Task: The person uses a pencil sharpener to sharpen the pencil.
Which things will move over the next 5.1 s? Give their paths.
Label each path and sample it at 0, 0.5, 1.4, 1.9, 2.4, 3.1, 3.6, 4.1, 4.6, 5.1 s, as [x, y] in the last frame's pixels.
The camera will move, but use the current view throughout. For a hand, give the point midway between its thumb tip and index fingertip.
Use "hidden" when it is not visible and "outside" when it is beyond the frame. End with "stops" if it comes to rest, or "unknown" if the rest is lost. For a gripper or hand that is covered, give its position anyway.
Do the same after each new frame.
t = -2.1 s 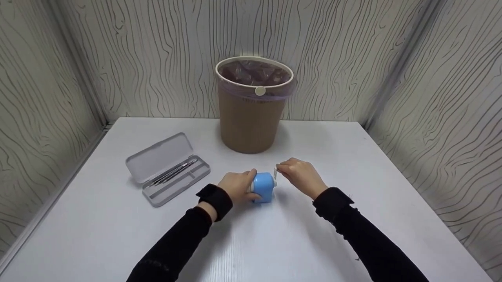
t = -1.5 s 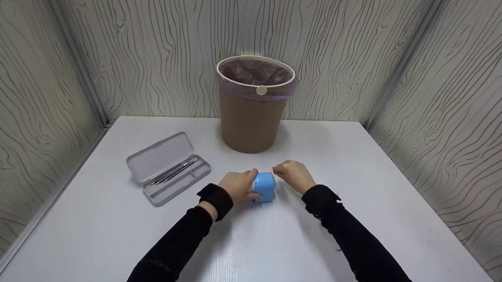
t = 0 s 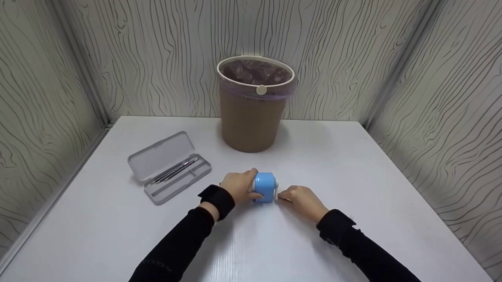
right hand: [286, 205] [289, 204] [285, 176] [282, 178] [284, 197] [287, 206] [289, 206] [291, 198] [289, 186] [285, 176]

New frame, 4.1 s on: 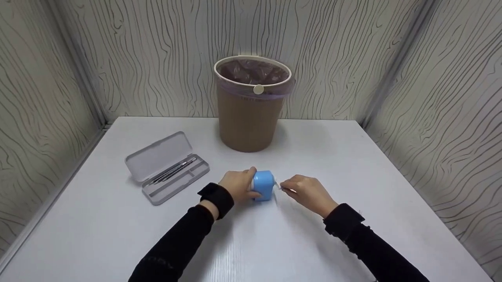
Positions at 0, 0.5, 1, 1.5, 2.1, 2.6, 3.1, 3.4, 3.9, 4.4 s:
right hand: [289, 196] [287, 184] [283, 174] [281, 173] [282, 184] [282, 198] [285, 204] [287, 202] [287, 183] [284, 174]

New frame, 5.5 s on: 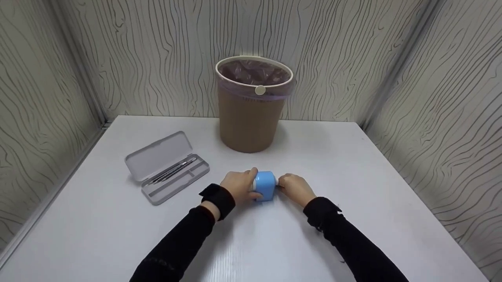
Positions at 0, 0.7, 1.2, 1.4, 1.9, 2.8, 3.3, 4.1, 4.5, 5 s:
right hand: [285, 194] [286, 204] [289, 204] [290, 198] [290, 185] [282, 182] [285, 194] [290, 204] [291, 188] [286, 175]

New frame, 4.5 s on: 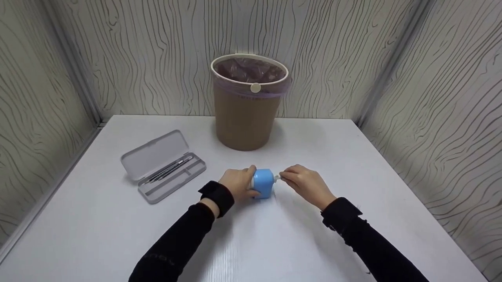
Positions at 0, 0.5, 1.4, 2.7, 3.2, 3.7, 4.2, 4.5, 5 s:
left hand: [263, 189] [263, 189] [263, 189] [271, 190] [272, 190] [255, 188] [244, 187] stops
right hand: [287, 184] [282, 172] [282, 190] stops

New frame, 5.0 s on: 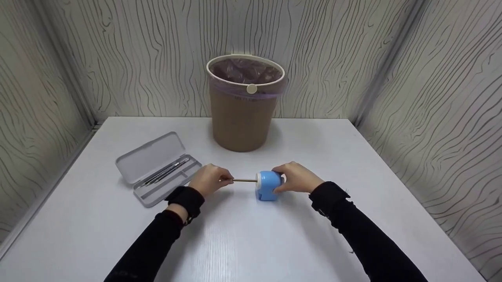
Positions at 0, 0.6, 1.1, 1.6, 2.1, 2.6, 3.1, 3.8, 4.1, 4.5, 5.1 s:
brown wooden pencil: [243, 180] [241, 180] [239, 179] [238, 179] [235, 180] [206, 172] [212, 170] [211, 166] [215, 164] [228, 162] [248, 153]
left hand: [239, 188] [237, 188] [235, 188] [233, 187] [230, 189] [200, 186] [205, 186] [207, 184] [212, 183] [225, 182] [247, 175]
right hand: [279, 191] [279, 191] [278, 192] [279, 192] [278, 192] [281, 193] [286, 189] [285, 186] [282, 185] [276, 176] [253, 166]

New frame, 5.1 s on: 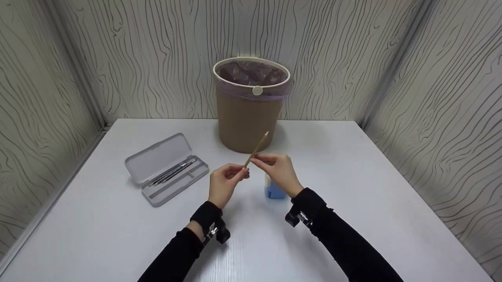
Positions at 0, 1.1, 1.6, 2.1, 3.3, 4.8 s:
brown wooden pencil: [253, 154] [247, 162] [244, 172] [242, 171] [205, 175] [175, 177]
left hand: [253, 176] [249, 175] [248, 180] [242, 181] [176, 193] [165, 200]
right hand: [258, 167] [254, 175] [260, 177] [257, 176] [227, 175] [203, 171]

